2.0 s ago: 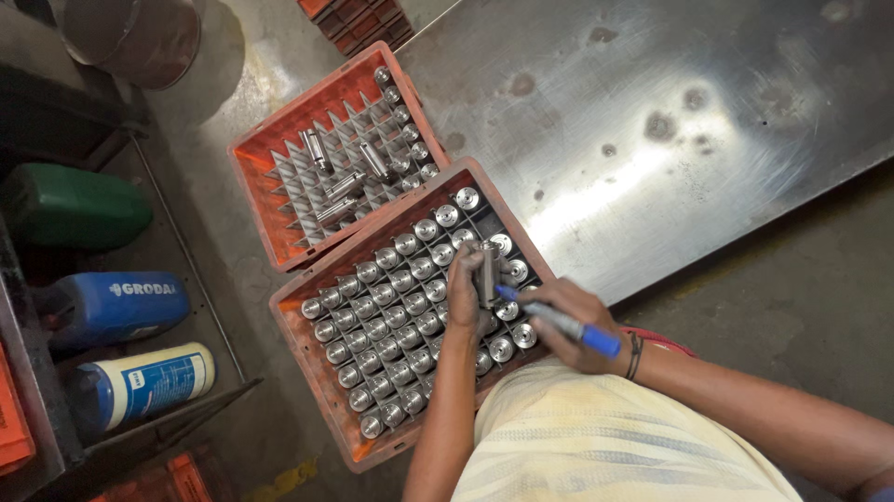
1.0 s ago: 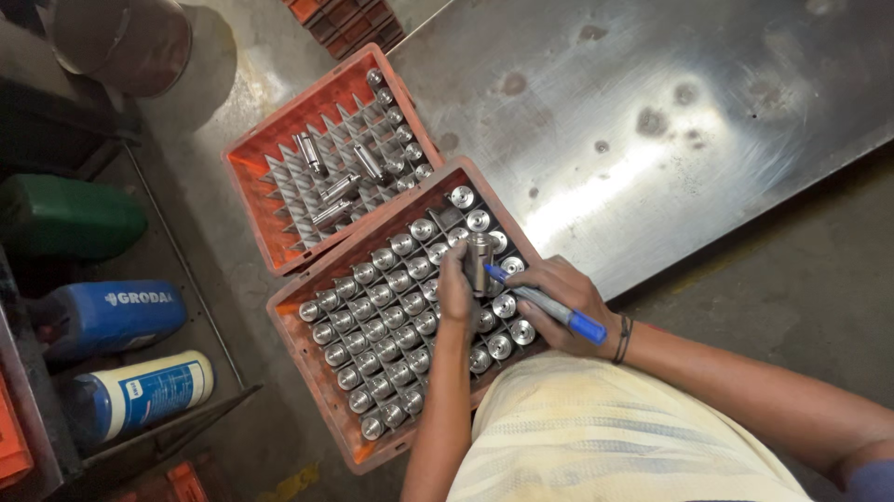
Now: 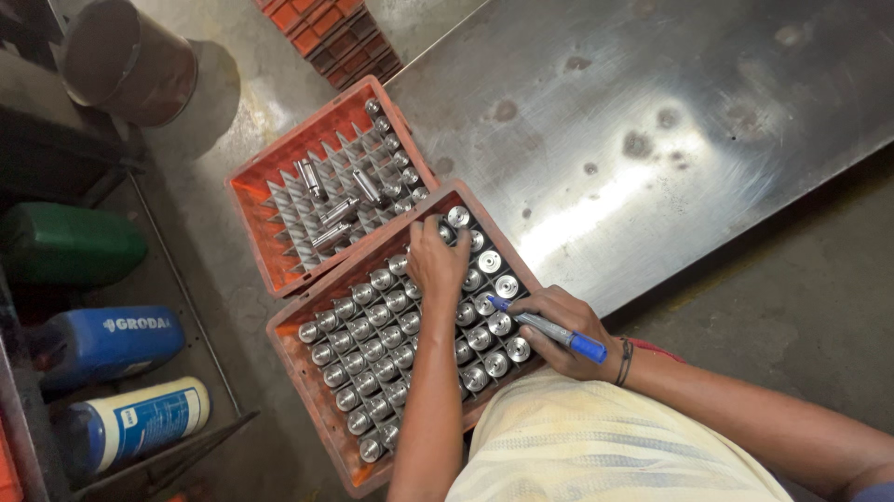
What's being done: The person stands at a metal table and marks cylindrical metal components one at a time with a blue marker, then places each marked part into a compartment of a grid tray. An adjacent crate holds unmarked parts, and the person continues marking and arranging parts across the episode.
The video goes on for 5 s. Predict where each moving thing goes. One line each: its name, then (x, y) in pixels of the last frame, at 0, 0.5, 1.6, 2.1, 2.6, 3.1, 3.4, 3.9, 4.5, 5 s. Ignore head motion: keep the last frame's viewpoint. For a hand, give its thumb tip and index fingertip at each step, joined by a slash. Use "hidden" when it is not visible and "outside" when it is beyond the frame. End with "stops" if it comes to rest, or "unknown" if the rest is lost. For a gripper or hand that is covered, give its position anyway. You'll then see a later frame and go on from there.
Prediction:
blue marker: (550, 329) (542, 348) (562, 321) (572, 323) (581, 328) (611, 363) (626, 326) (636, 304) (592, 336) (615, 318)
metal cylinder: (458, 218) (449, 269) (452, 217) (460, 219) (347, 180) (346, 187) (346, 187) (346, 187) hidden hidden
metal cylinder: hidden hidden hidden hidden hidden hidden (463, 350) (494, 337) (493, 328) (498, 341)
left hand: (466, 234)/(438, 219) (412, 240)/(462, 232) (433, 255)/(431, 239) (474, 220)/(447, 205) (315, 230)/(325, 226) (436, 316)/(437, 313) (476, 337)/(468, 332) (509, 341)/(476, 327) (468, 305)/(475, 297) (511, 348)/(479, 327)
right hand: (522, 330)/(514, 311) (523, 346)/(510, 330) (534, 320)/(526, 302) (543, 322)/(533, 303) (554, 319)/(547, 303) (589, 349)/(581, 332) (600, 315)/(591, 302) (606, 303)/(593, 292) (567, 344)/(551, 331) (580, 322)/(567, 310)

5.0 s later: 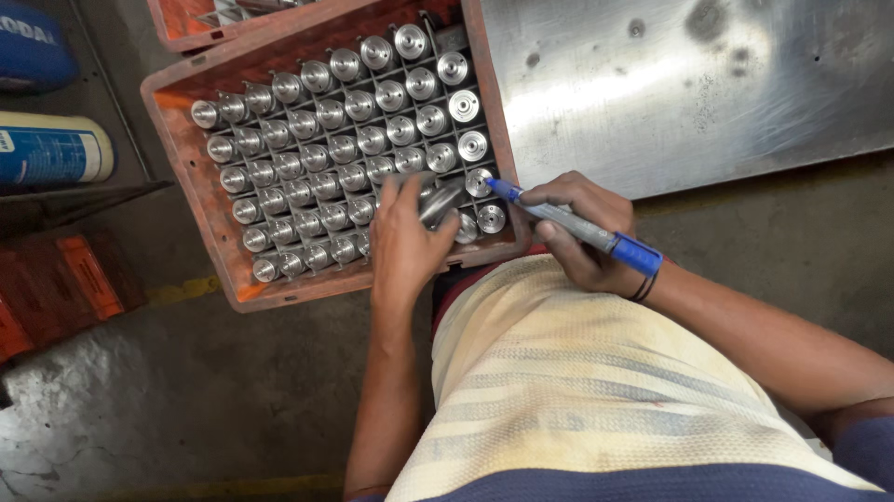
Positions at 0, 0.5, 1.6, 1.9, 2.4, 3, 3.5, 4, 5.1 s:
blue marker: (576, 226) (581, 230) (577, 229) (562, 250) (529, 257) (591, 221) (550, 262) (560, 234) (583, 109)
red grid crate full of metal cylinders: (339, 151) (339, 151) (339, 151) (339, 151) (339, 151) (339, 151) (339, 151) (339, 151) (359, 162)
metal cylinder: hidden (453, 166) (448, 187) hidden hidden hidden hidden hidden hidden
metal cylinder: (462, 227) (462, 227) (456, 219) (438, 213) (447, 192) (461, 223) hidden hidden hidden
metal cylinder: (490, 218) (490, 218) (490, 218) (490, 218) (490, 218) (490, 218) (458, 174) (461, 175) hidden
left hand: (452, 214)/(424, 179) (447, 166)/(447, 146) (469, 219)/(447, 203) (448, 211)/(438, 189) (431, 157)/(448, 147) (481, 230)/(463, 206) (424, 144)/(469, 139) (457, 144)/(460, 127) (280, 236)/(271, 232)
right hand: (537, 217)/(528, 198) (544, 224)/(539, 202) (545, 223)/(538, 201) (527, 238)/(517, 221) (502, 256)/(495, 244) (557, 214)/(548, 193) (519, 255)/(510, 247) (527, 231)/(517, 217) (558, 105)/(555, 87)

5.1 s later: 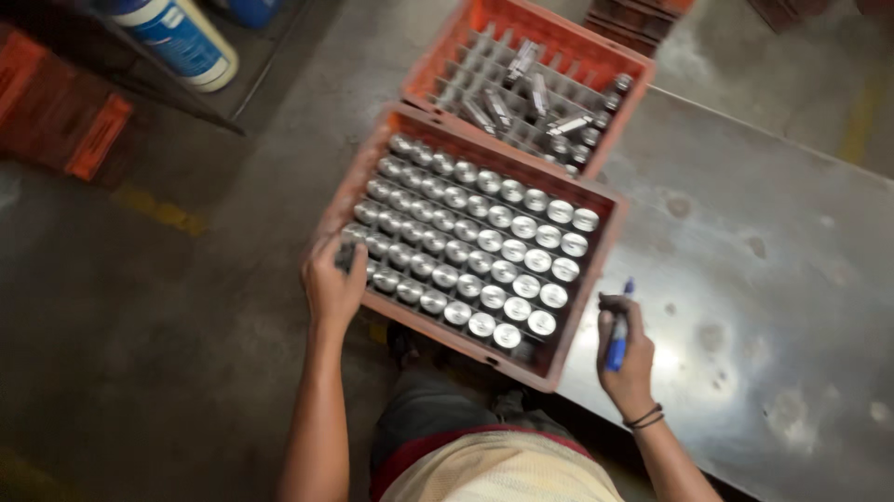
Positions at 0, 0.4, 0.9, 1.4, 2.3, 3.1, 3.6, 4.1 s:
blue marker: (619, 329) (656, 309) (640, 293) hidden hidden outside hidden hidden
red grid crate full of metal cylinders: (468, 245) (507, 266) (496, 281) (419, 238) (122, 158) outside outside hidden
left hand: (362, 244)/(355, 235) (413, 191)/(412, 194) (411, 278)/(403, 277) (347, 201)/(351, 211) (84, 156)/(93, 168) outside outside (132, 177)/(142, 176)
right hand: (605, 314)/(609, 302) (627, 291)/(667, 304) (605, 266)/(633, 287) (507, 258)/(525, 277) (201, 145)/(222, 148) outside (68, 132)/(87, 123) (161, 261)/(184, 258)

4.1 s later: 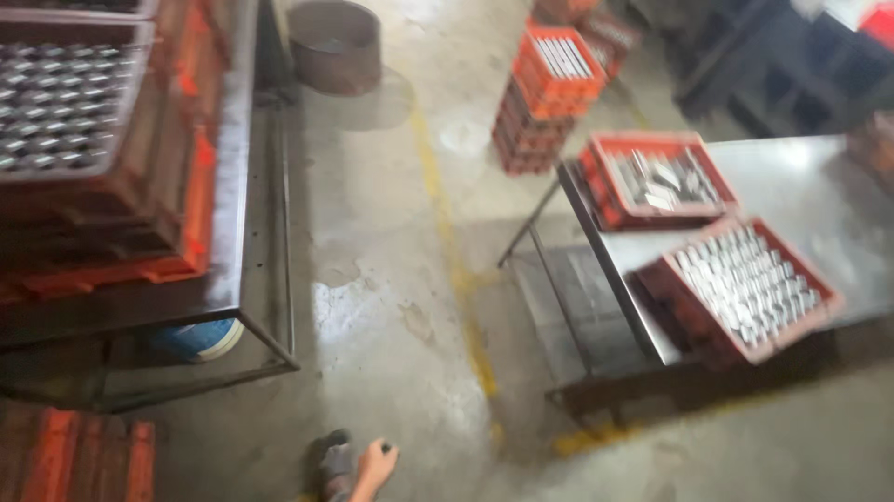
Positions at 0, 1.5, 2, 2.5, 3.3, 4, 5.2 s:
blue marker: hidden hidden hidden outside (856, 305) (844, 345) (824, 323)
left hand: (412, 434)/(397, 433) (683, 373)/(657, 364) (672, 383)/(652, 379) (685, 366)/(656, 351) (668, 346)/(658, 336) (698, 310)/(704, 312) (682, 330)/(666, 319)

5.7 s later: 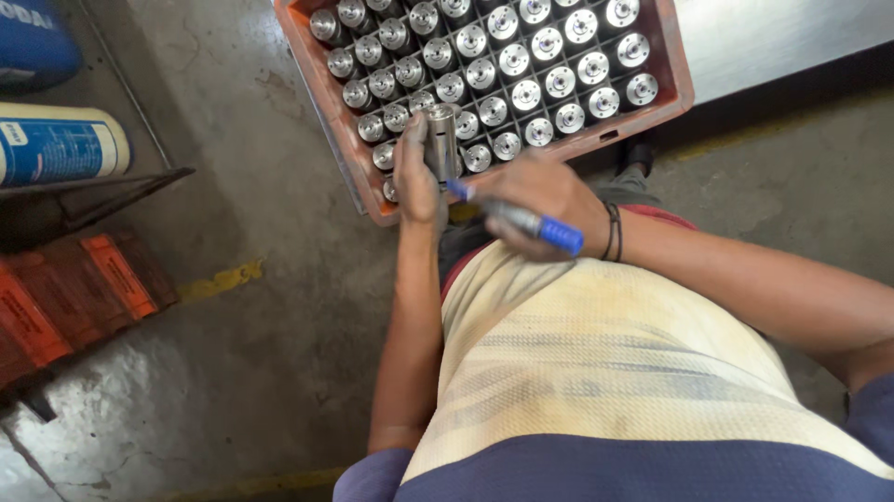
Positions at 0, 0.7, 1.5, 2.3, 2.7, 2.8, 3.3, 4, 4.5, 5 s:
blue marker: (518, 218) (537, 185) (568, 172) (533, 211) (563, 172) (566, 169) (545, 201) (588, 167) (601, 153) (598, 157)
metal cylinder: (441, 142) (400, 154) hidden hidden hidden hidden hidden hidden hidden hidden
metal cylinder: hidden hidden hidden hidden hidden hidden (482, 124) (458, 131) hidden hidden
left hand: (411, 120)/(437, 109) (412, 148)/(395, 129) (421, 137)/(402, 111) (445, 121)/(453, 117) (469, 144)/(441, 123) (472, 136)/(443, 116) (459, 92)/(494, 92) (477, 138)/(446, 106) (469, 88)/(450, 85) (486, 123)/(459, 104)
right hand: (493, 217)/(479, 192) (513, 188)/(500, 165) (532, 181)/(523, 158) (513, 206)/(501, 182) (536, 173)/(530, 151) (541, 170)/(536, 147) (526, 197)/(517, 171) (562, 163)/(555, 139) (574, 149)/(571, 124) (573, 154)/(568, 131)

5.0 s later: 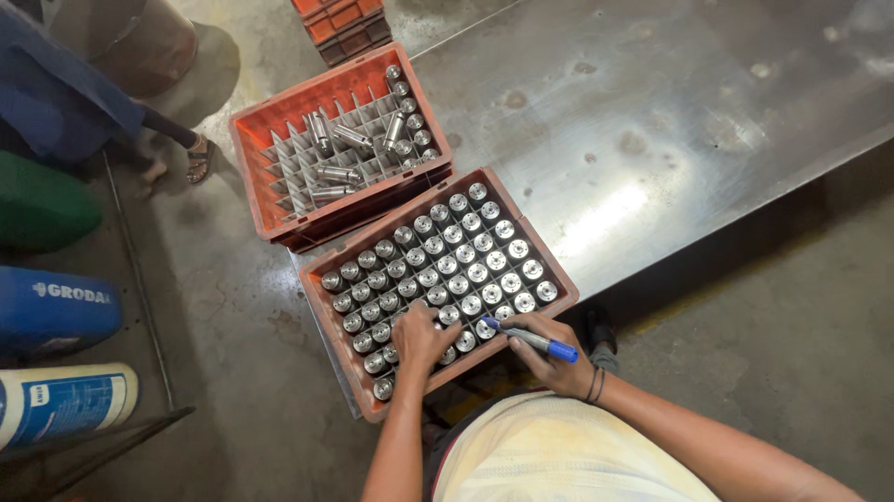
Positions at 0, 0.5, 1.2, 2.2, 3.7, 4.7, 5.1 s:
blue marker: (532, 339) (516, 344) (532, 344) (531, 352) (540, 346) (566, 340) (546, 348)
left hand: (453, 327)/(431, 316) (442, 301)/(460, 300) (460, 326)/(438, 306) (451, 291)/(473, 296) (467, 286)/(481, 289) (507, 316)/(477, 311) (469, 278)/(492, 287)
right hand: (513, 339)/(506, 323) (495, 357)/(488, 338) (511, 346)/(504, 330) (508, 358)/(501, 340) (516, 356)/(508, 337) (546, 335)/(541, 317) (525, 352)/(518, 332)

